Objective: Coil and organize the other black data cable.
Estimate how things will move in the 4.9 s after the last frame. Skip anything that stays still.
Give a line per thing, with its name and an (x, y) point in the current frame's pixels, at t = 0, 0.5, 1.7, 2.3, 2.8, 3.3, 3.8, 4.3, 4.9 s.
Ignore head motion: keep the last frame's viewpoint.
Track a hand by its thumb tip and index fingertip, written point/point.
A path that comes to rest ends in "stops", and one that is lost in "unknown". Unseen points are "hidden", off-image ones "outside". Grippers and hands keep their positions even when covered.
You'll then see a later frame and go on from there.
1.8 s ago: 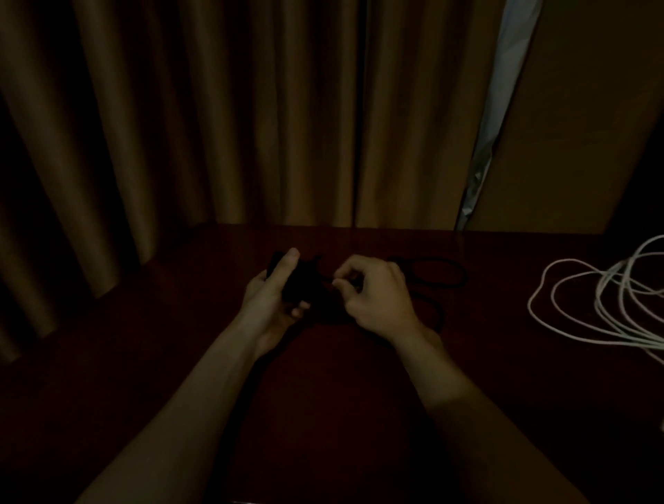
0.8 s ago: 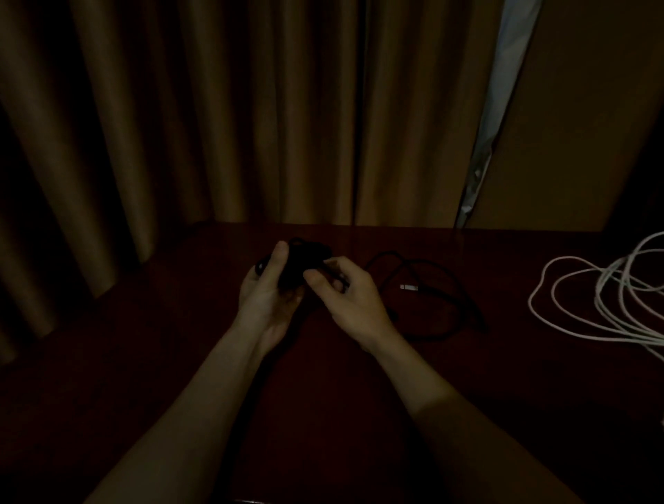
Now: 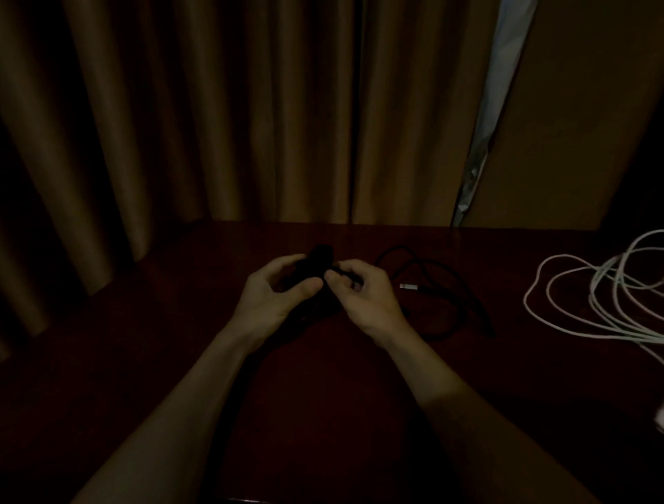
black data cable: (315, 268) (309, 273) (314, 277) (308, 277) (313, 272) (308, 275) (307, 280) (311, 275) (310, 276)
left hand: (319, 278)/(310, 257) (323, 283)/(299, 260) (331, 303)/(305, 261) (316, 296)/(305, 262) (321, 306)/(304, 279) (309, 292)/(300, 268) (321, 320)/(303, 290) (311, 298)/(301, 277) (318, 313)/(316, 285)
right hand: (329, 272)/(323, 274) (328, 274)/(313, 271) (299, 286)/(308, 287) (298, 291)/(306, 278) (311, 277)/(316, 287) (301, 287)/(312, 290) (312, 287)/(310, 293) (291, 277)/(302, 291) (306, 276)/(305, 293)

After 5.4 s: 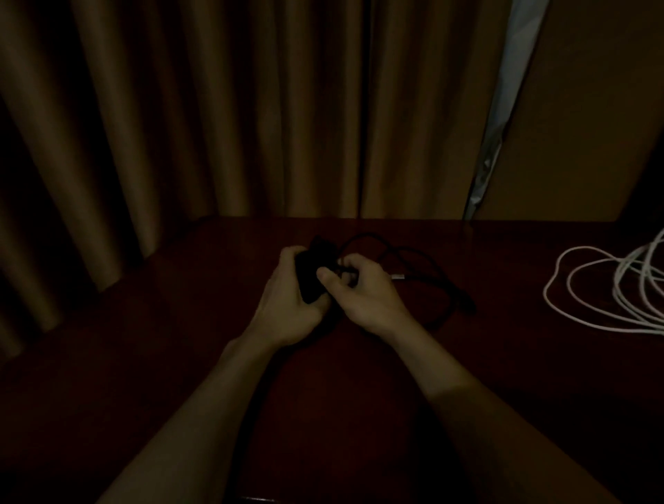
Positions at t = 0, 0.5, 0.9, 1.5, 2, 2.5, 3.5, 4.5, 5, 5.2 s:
black data cable: (317, 265) (317, 268) (316, 270) (327, 270) (323, 264) (315, 266) (324, 264) (327, 268) (325, 270) (334, 271)
left hand: (334, 285)/(315, 253) (342, 293)/(308, 264) (333, 288)/(318, 259) (343, 288)/(332, 247) (340, 293)/(325, 265) (331, 279)/(320, 252) (326, 279)/(317, 261) (338, 294)/(324, 271) stops
right hand: (318, 267)/(326, 275) (338, 267)/(340, 249) (339, 262)/(324, 274) (330, 252)/(342, 263) (314, 271)/(318, 263) (315, 275)/(317, 258) (308, 268)/(308, 267) (321, 268)/(318, 267) (317, 271)/(319, 269) (309, 263)/(315, 269)

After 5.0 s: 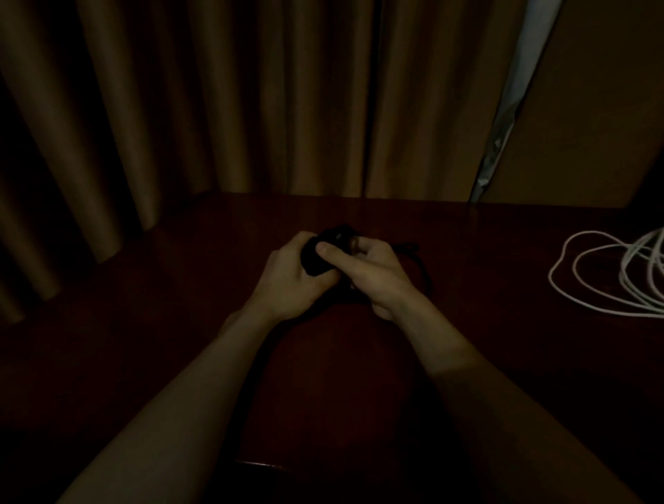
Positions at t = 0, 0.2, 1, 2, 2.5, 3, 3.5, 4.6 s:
black data cable: (328, 245) (338, 246) (331, 243) (322, 239) (332, 238) (326, 242) (324, 240) (315, 239)
left hand: (337, 267)/(327, 245) (338, 270)/(330, 244) (343, 268)/(328, 234) (346, 260)/(330, 226) (346, 262)/(337, 225) (340, 270)/(323, 232) (342, 266)/(330, 233) (333, 268)/(323, 241)
right hand: (320, 246)/(322, 244) (313, 238)/(319, 244) (312, 249)/(325, 243) (318, 243)/(329, 246) (332, 239)/(338, 219) (312, 246)/(314, 242) (322, 242)/(314, 237) (329, 228)/(324, 241)

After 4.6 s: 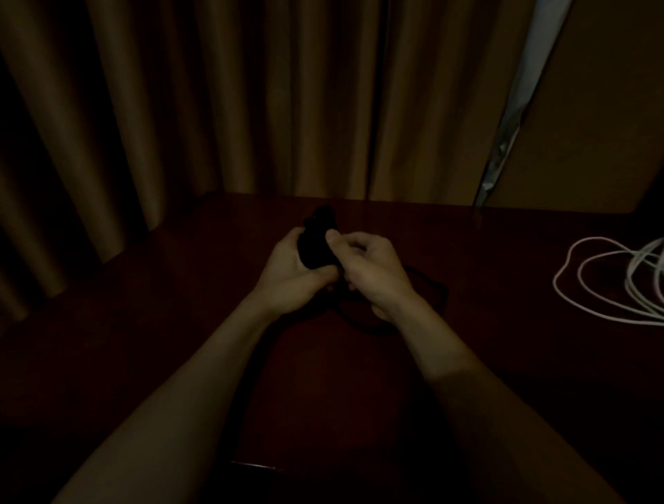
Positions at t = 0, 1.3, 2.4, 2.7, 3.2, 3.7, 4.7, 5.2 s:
black data cable: (319, 241) (325, 240) (330, 249) (321, 243) (332, 255) (333, 245) (326, 241) (327, 241)
left hand: (336, 271)/(326, 243) (342, 269)/(328, 237) (347, 280)/(349, 265) (336, 265)/(327, 247) (345, 259)/(348, 257) (342, 273)/(349, 243) (349, 262)/(328, 231) (349, 270)/(343, 238)
right hand: (333, 231)/(327, 243) (327, 238)/(324, 243) (316, 251)/(326, 247) (313, 240)/(332, 241) (334, 241)/(340, 254) (327, 245)/(334, 252) (320, 244)/(335, 259) (332, 256)/(327, 227)

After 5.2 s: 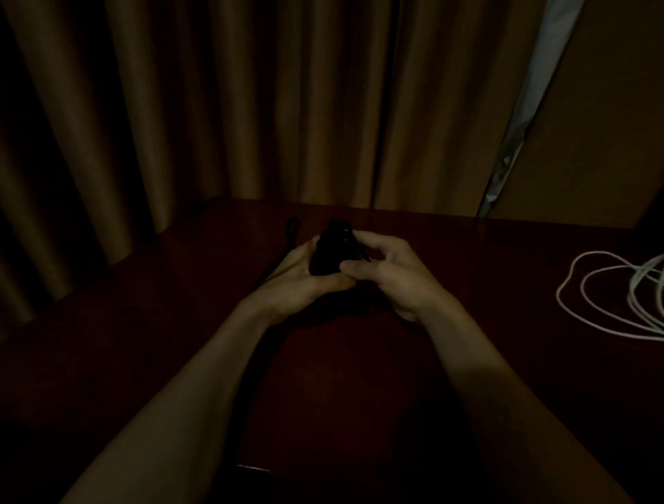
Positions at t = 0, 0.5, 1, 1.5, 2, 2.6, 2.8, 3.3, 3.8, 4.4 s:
left hand: (356, 278)/(350, 247) (362, 282)/(350, 257) (357, 272)/(337, 235) (356, 272)/(352, 241) (356, 274)/(348, 248) (358, 265)/(358, 260) (362, 274)/(357, 254) (355, 269)/(344, 247) (354, 272)/(356, 259) (358, 281)/(342, 243)
right hand: (340, 264)/(335, 235) (331, 265)/(335, 249) (337, 251)/(344, 245) (336, 256)/(344, 241) (330, 252)/(340, 256) (335, 242)/(338, 253) (344, 247)/(360, 265) (333, 241)/(341, 248) (342, 250)/(334, 251) (333, 258)/(332, 251)

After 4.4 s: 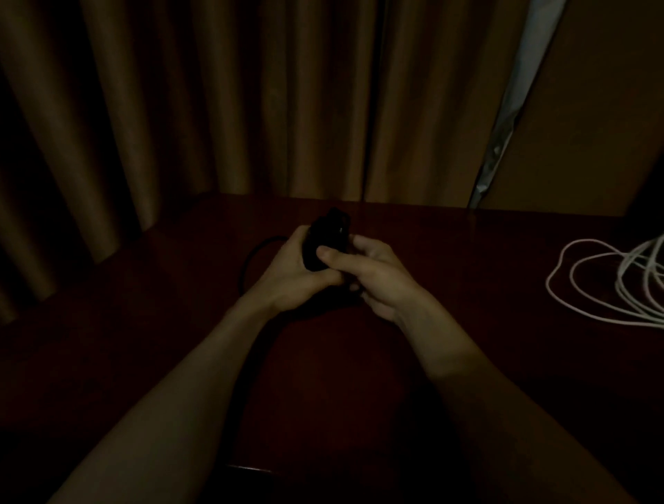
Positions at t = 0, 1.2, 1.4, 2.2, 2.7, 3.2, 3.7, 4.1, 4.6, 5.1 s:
black data cable: (326, 240) (317, 242) (326, 246) (329, 243) (332, 243) (334, 245) (313, 239) (331, 237) (335, 242) (353, 243)
left hand: (347, 274)/(331, 237) (334, 268)/(319, 241) (335, 268)/(335, 247) (340, 265)/(342, 243) (348, 272)/(332, 223) (342, 257)/(344, 249) (329, 259)/(302, 230) (327, 260)/(315, 230) (341, 285)/(319, 239) (310, 278)/(332, 237)
right hand: (321, 252)/(321, 245) (308, 250)/(315, 249) (334, 238)/(327, 248) (332, 233)/(324, 240) (329, 230)/(337, 257) (331, 235)/(328, 257) (315, 249)/(321, 260) (334, 249)/(329, 256) (322, 260)/(324, 254) (342, 265)/(349, 235)

